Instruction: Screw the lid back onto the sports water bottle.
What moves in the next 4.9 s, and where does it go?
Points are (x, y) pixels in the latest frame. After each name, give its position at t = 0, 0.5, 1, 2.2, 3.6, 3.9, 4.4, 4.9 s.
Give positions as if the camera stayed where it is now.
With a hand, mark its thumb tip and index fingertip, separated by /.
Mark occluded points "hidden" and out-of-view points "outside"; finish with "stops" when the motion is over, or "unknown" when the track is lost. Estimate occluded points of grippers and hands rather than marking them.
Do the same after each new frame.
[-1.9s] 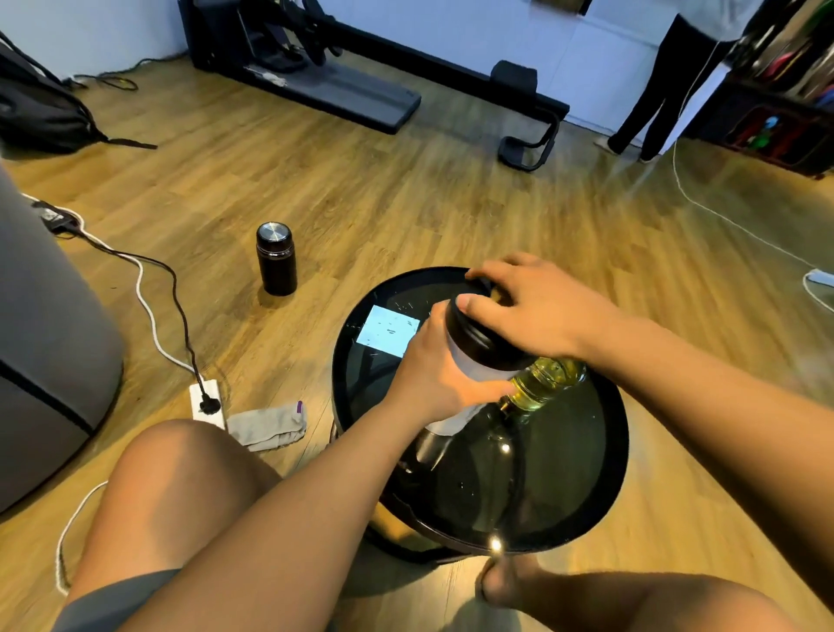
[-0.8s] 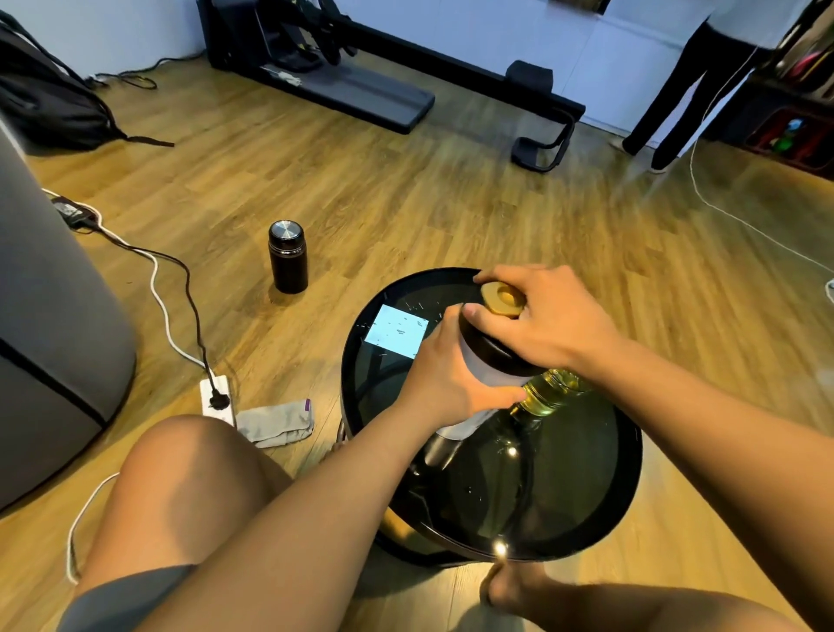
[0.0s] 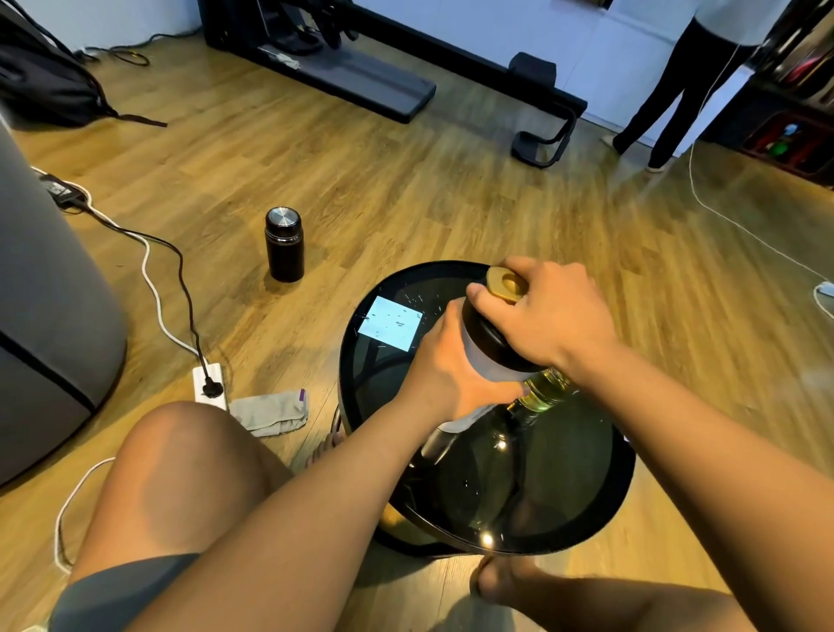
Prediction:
black bottle lid with gold flip cap: (506, 326) (520, 328) (524, 321) (484, 298) (495, 291) (480, 294) (488, 298) (497, 293)
translucent sports water bottle: (474, 383) (482, 381) (482, 381) (452, 364) (457, 359) (448, 364) (452, 365) (457, 359)
left hand: (533, 386)/(482, 306) (533, 391)/(487, 310) (527, 394)/(481, 313) (503, 366)/(452, 280) (511, 361)/(463, 274) (503, 359)/(458, 279) (506, 359)/(460, 283) (510, 361)/(463, 282)
right hand: (468, 282)/(489, 283) (470, 292)/(489, 255) (514, 317)/(468, 245) (464, 322)/(451, 223) (472, 307)/(467, 228) (462, 324)/(442, 244) (473, 273)/(454, 235) (480, 259)/(458, 223)

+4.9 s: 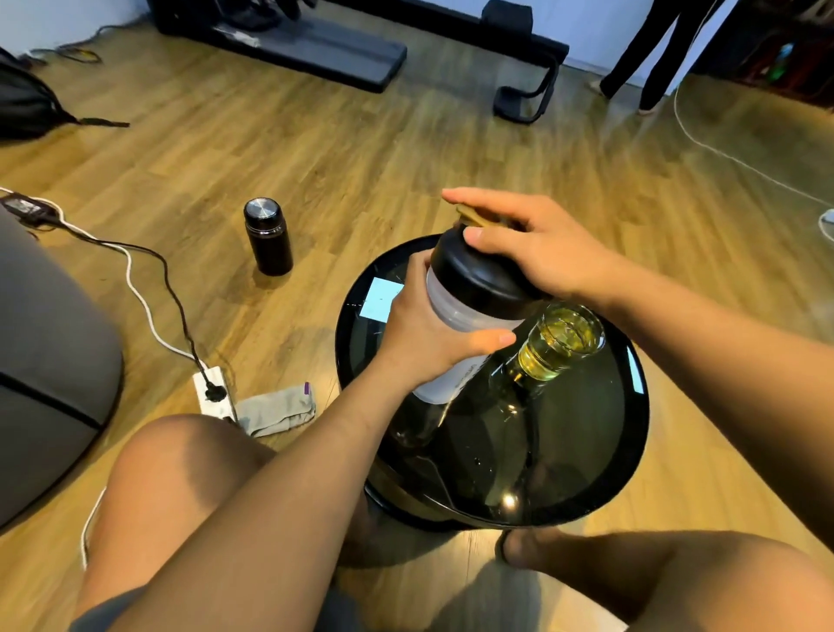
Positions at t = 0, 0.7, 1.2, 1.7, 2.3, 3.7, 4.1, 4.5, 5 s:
black bottle lid with gold flip cap: (487, 267) (478, 276) (475, 279) (475, 285) (478, 280) (486, 278) (471, 280) stops
right hand: (465, 233)/(438, 195) (455, 239)/(448, 195) (460, 217)/(499, 217) (452, 248)/(463, 238) (459, 282)/(473, 203) (458, 254)/(464, 185) (440, 256)/(453, 234) (437, 257)/(452, 236) (441, 250)/(444, 237)

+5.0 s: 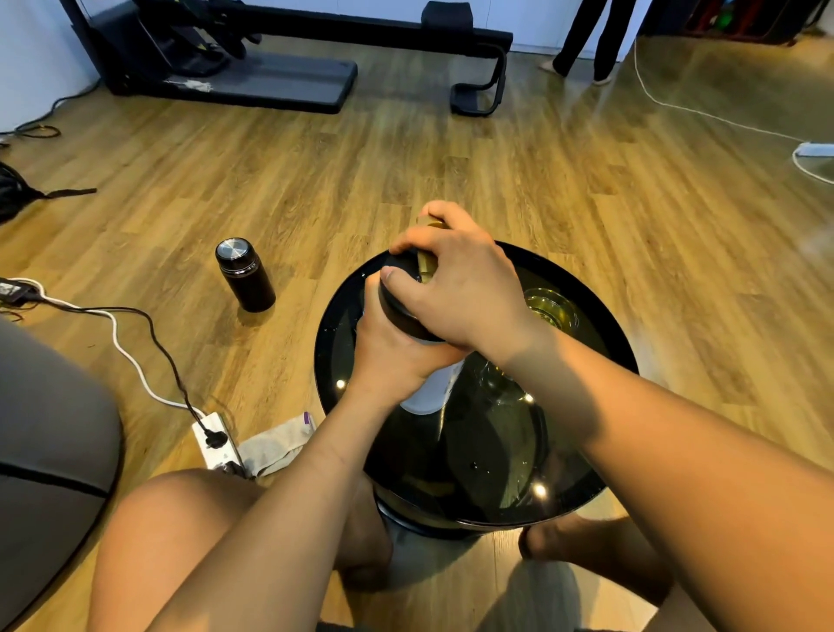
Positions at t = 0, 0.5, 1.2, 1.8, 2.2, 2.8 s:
left hand: (471, 343)/(409, 277) (474, 341)/(406, 277) (478, 331)/(407, 270) (466, 314)/(400, 264) (465, 312)/(394, 268) (476, 352)/(402, 280)
right hand: (383, 266)/(387, 252) (388, 263)/(394, 255) (392, 260)/(400, 251) (394, 256)/(406, 251) (394, 257)/(405, 251) (379, 266)/(400, 224)

